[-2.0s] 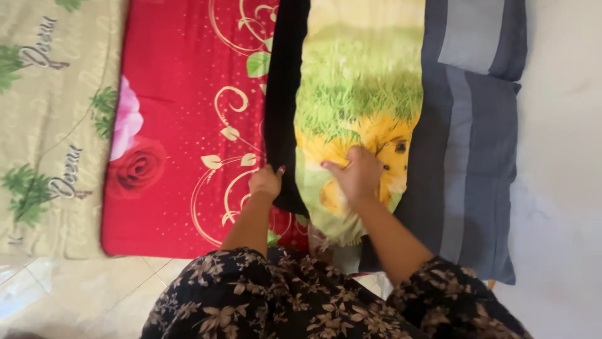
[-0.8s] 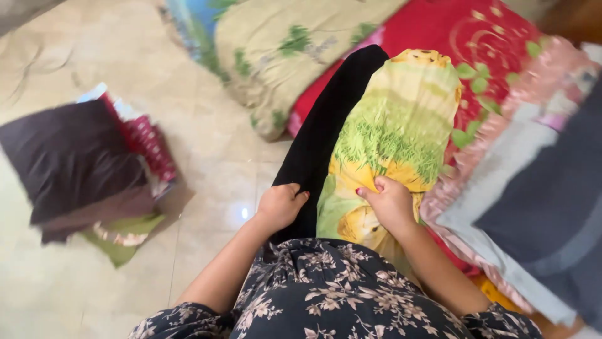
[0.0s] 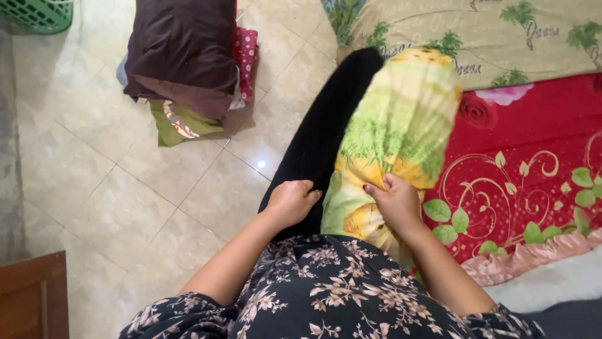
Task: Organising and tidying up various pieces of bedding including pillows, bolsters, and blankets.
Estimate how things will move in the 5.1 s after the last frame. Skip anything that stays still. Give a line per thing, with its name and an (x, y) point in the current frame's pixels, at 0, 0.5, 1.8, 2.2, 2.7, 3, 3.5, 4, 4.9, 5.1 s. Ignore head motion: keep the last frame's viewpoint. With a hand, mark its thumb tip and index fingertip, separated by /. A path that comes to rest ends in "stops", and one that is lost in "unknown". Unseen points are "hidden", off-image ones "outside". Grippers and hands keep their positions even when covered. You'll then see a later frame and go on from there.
black bolster: (318, 141) (237, 187) (125, 184) stops
yellow and green printed bolster: (395, 149) (292, 144) (139, 125) stops
dark grey pillow with narrow stripe: (569, 322) (569, 322) (569, 322) (569, 322) (569, 322) (569, 322) (569, 322) (569, 322) outside (573, 333)
left hand: (320, 192)/(310, 197) (264, 184)/(257, 196) (115, 166)/(107, 161) (166, 147)/(159, 135) (315, 183)/(320, 175) (417, 256)/(425, 251) (519, 338)/(523, 336) (542, 321)/(536, 317) (559, 316)/(535, 289) (579, 297)/(547, 275)
right hand: (365, 186)/(391, 195) (300, 164)/(311, 157) (145, 165)/(141, 155) (185, 153)/(176, 137) (317, 193)/(323, 185) (409, 261)/(417, 258) (502, 338)/(505, 338) outside outside (536, 313)/(535, 312)

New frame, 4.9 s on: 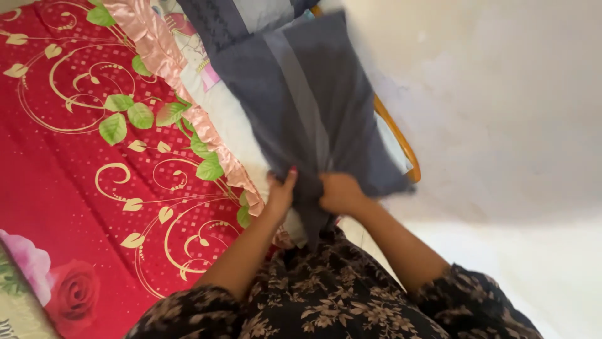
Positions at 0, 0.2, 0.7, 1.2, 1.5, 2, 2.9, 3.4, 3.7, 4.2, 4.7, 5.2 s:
dark grey pillow with narrow stripe: (306, 118) (304, 155) (307, 156) (304, 195) (286, 231) outside outside stops
left hand: (294, 171)/(273, 170) (270, 185)/(256, 181) (291, 215)/(265, 213) (308, 287)/(275, 279) outside outside outside outside outside (346, 285)/(320, 267) (340, 220)/(318, 198) (292, 184)/(267, 168)
right hand: (324, 199)/(319, 186) (306, 246)/(303, 228) (351, 176)/(371, 155) (360, 205)/(355, 201) (347, 235)/(346, 232) outside outside outside outside (372, 238)/(357, 224) (367, 188)/(363, 167) (341, 155)/(356, 125)

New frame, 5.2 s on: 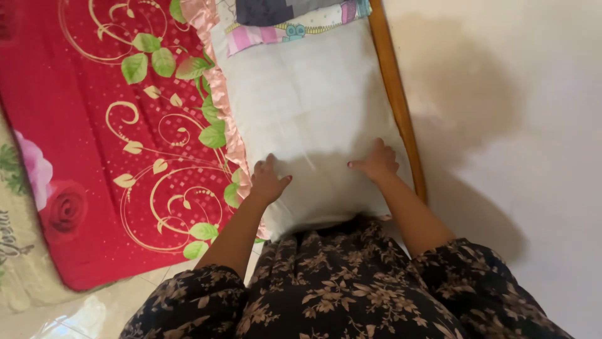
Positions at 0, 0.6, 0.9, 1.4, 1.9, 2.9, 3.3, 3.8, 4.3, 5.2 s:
white pillow: (310, 127) (312, 123) (306, 147) (305, 232) (269, 333) outside outside stops
left hand: (290, 180)/(271, 155) (293, 173)/(258, 158) (274, 175)/(233, 156) (280, 284)/(238, 276) outside outside outside outside (292, 329)/(277, 303) (284, 193)/(279, 178)
right hand: (351, 167)/(379, 140) (361, 152)/(391, 136) (358, 165)/(385, 137) (365, 233)/(380, 203) (319, 314)/(314, 279) outside outside outside (339, 281)/(322, 265) (334, 183)/(335, 165)

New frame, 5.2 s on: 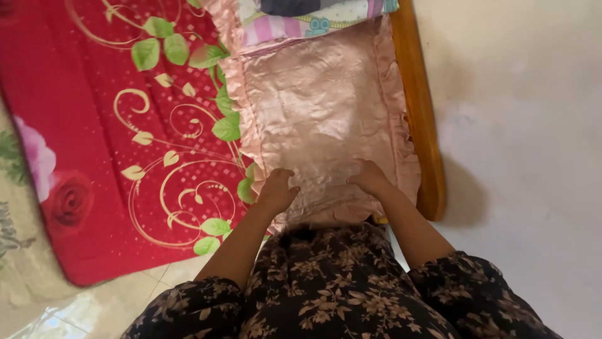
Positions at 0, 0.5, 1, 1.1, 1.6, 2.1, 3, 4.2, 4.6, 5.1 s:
pink satin ruffled pillow: (320, 127) (321, 124) (317, 129) (317, 125) (315, 172) (302, 210) (262, 333) outside outside outside
left hand: (299, 189)/(293, 173) (297, 173)/(260, 155) (289, 174)/(274, 170) (290, 173)/(276, 169) (283, 212)/(270, 205) (288, 300)/(272, 290) outside outside outside outside
right hand: (348, 180)/(349, 161) (364, 169)/(397, 146) (378, 162)/(382, 156) (380, 163)/(380, 156) (386, 202)/(377, 188) (382, 261)/(365, 242) outside outside outside outside

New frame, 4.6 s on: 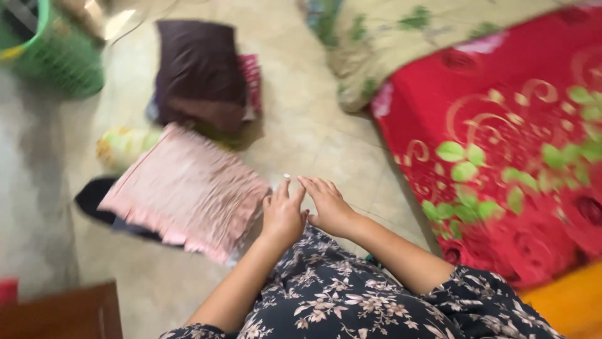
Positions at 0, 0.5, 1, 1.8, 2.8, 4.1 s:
left hand: (305, 213)/(300, 183) (464, 208)/(483, 177) (578, 241)/outside outside outside (554, 200)/(546, 201)
right hand: (311, 217)/(300, 176) (475, 211)/(496, 173) (593, 251)/outside outside outside outside/(601, 228)

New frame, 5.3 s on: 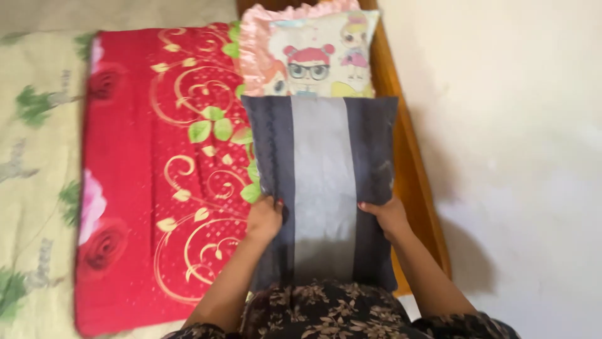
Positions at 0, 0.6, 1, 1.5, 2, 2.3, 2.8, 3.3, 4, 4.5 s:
navy pillow with wide grey stripe: (323, 193) (306, 239) (272, 279) outside outside outside outside hidden hidden hidden
left hand: (279, 201)/(274, 203) (273, 313)/(267, 316) outside outside outside outside outside outside (329, 267)/(326, 233) (308, 159)/(300, 139)
right hand: (361, 207)/(365, 195) (363, 286)/(362, 253) (320, 338)/(312, 309) outside outside outside outside outside (344, 263)/(336, 234) (324, 163)/(324, 139)

